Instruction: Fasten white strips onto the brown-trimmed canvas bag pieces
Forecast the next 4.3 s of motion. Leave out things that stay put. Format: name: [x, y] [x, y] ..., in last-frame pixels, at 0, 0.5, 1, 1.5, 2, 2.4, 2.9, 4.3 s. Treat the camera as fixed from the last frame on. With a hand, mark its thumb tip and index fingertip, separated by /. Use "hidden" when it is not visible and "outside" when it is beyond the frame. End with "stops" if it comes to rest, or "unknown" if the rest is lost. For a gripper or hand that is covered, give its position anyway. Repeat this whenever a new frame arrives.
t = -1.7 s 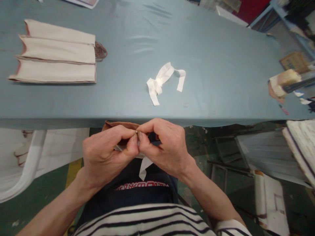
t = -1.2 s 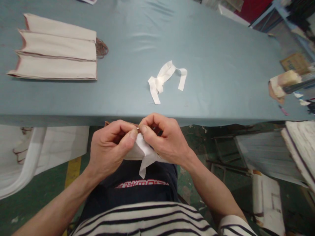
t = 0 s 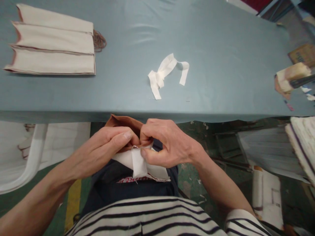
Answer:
brown-trimmed canvas bag piece with white strip: [140, 161] [139, 162] [140, 163] [140, 165] [141, 161] [139, 153] [145, 156] [166, 153]
left hand: [135, 135]/[132, 155] [143, 150]/[118, 159] [133, 154]/[132, 166] [129, 153]/[116, 166] [132, 145]/[124, 157] [134, 136]/[122, 147] [136, 145]/[120, 157] [137, 134]/[133, 146]
right hand: [147, 150]/[149, 149] [143, 151]/[145, 151] [144, 151]/[145, 154] [130, 148]/[144, 154] [143, 141]/[142, 146] [135, 141]/[140, 144] [125, 154]/[148, 150] [196, 137]/[200, 146]

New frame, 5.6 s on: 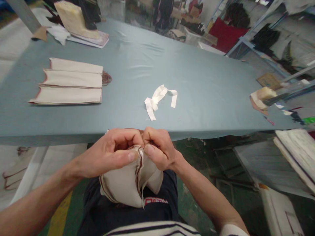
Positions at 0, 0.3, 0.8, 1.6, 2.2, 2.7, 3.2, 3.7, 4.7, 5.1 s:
brown-trimmed canvas bag piece with white strip: [133, 174] [132, 171] [130, 170] [127, 171] [125, 170] [127, 168] [128, 169] [126, 169] [127, 168] [126, 172]
left hand: [143, 158]/[130, 159] [141, 147]/[130, 153] [140, 150]/[129, 150] [134, 147]/[125, 149] [126, 145]/[123, 154] [131, 142]/[127, 150] [133, 143]/[130, 151] [134, 145]/[132, 151] [128, 142]/[125, 151] [127, 144]/[125, 155]
right hand: [139, 150]/[151, 149] [137, 145]/[148, 145] [136, 145]/[146, 144] [131, 145]/[143, 145] [135, 142]/[134, 143] [140, 139]/[139, 146] [142, 139]/[141, 145] [135, 139]/[141, 142] [130, 140]/[130, 144] [141, 136]/[138, 147]

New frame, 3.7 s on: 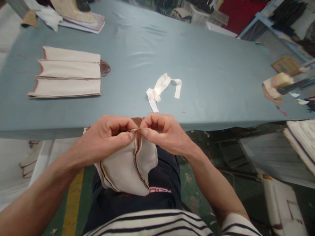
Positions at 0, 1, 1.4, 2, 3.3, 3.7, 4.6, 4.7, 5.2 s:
brown-trimmed canvas bag piece with white strip: [128, 162] [129, 162] [129, 165] [132, 164] [143, 161] [139, 161] [127, 176] [127, 176] [121, 176]
left hand: [136, 137]/[134, 144] [129, 135]/[126, 144] [128, 137]/[127, 148] [126, 136]/[128, 145] unknown
right hand: [137, 132]/[143, 135] [131, 133]/[132, 136] [143, 128]/[140, 140] [140, 134]/[141, 138] [149, 136]/[147, 139] [149, 137]/[148, 144] [138, 138]/[155, 148] [133, 142]/[153, 148] [163, 129]/[175, 144]

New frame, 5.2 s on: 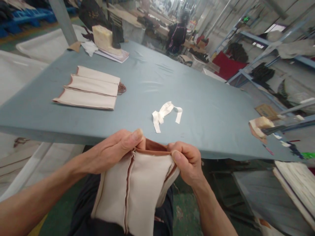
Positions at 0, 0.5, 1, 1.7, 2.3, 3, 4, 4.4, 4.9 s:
brown-trimmed canvas bag piece with white strip: [135, 187] [135, 182] [137, 180] [140, 182] [146, 175] [141, 171] [140, 165] [142, 173] [139, 169]
left hand: [143, 131]/[129, 161] [147, 153]/[133, 157] [145, 152]/[136, 157] [149, 151]/[138, 151] [151, 147]/[143, 154] [152, 144]/[144, 152] [149, 147]/[141, 154] [151, 150]/[143, 152] [147, 149]/[139, 153]
right hand: [172, 150]/[178, 165] [169, 144]/[168, 153] [145, 155]/[151, 159] [145, 150]/[152, 151] [149, 149]/[156, 149] [153, 143]/[155, 149] [156, 146]/[159, 147] [156, 145]/[159, 147] [151, 140]/[154, 143]

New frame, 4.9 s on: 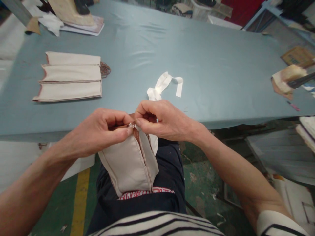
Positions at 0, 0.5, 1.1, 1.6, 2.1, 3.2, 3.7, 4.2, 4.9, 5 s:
brown-trimmed canvas bag piece with white strip: [129, 157] [128, 159] [128, 162] [132, 163] [133, 165] [121, 169] [123, 168] [121, 166] [113, 169] [114, 169]
left hand: [136, 135]/[128, 139] [134, 131]/[133, 137] [132, 135]/[129, 142] [137, 136]/[130, 140] [132, 134]/[134, 142] [117, 133]/[111, 148] [122, 132]/[123, 129] [127, 134]/[118, 144] [112, 135]/[104, 147] [114, 136]/[101, 149]
right hand: [139, 123]/[143, 126] [138, 127]/[138, 131] [139, 131]/[141, 138] [137, 132]/[142, 136] [139, 130]/[141, 135] [124, 145]/[129, 153] [124, 151]/[127, 162] [129, 147]/[132, 160] [101, 155]/[106, 119] [97, 153]/[105, 127]

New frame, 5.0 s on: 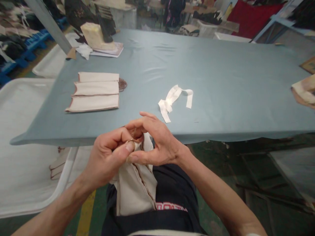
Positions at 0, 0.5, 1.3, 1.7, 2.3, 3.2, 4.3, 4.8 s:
left hand: [135, 144]/[123, 156] [131, 145]/[130, 153] [133, 140]/[134, 144] [137, 143]/[137, 149] [138, 154]/[131, 162] [132, 146]/[131, 151] [117, 149]/[129, 152] [121, 148]/[129, 153]
right hand: [120, 159]/[126, 136] [127, 151]/[144, 148] [141, 141]/[141, 146] [144, 139]/[143, 142] [151, 132]/[148, 138] [139, 150]/[146, 153] [135, 146]/[141, 155] [144, 155]/[146, 160]

